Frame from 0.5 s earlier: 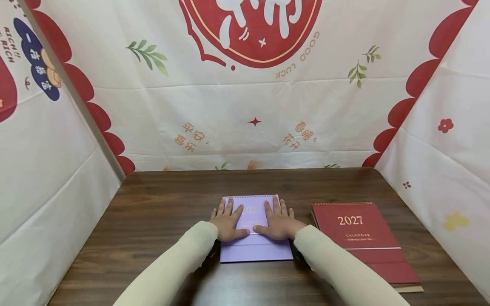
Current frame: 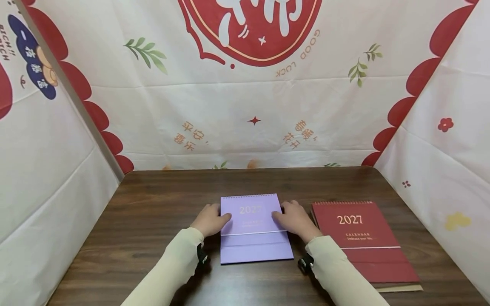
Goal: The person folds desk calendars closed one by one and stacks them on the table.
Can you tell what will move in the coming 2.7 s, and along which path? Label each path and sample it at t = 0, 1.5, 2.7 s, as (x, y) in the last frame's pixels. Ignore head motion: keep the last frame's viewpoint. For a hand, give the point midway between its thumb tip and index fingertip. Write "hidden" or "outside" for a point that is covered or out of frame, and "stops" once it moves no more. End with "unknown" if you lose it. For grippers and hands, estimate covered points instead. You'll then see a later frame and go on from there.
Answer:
purple desk calendar: (254, 227) (261, 222) (346, 228)
left hand: (234, 212) (235, 215) (325, 229)
right hand: (285, 209) (296, 201) (371, 207)

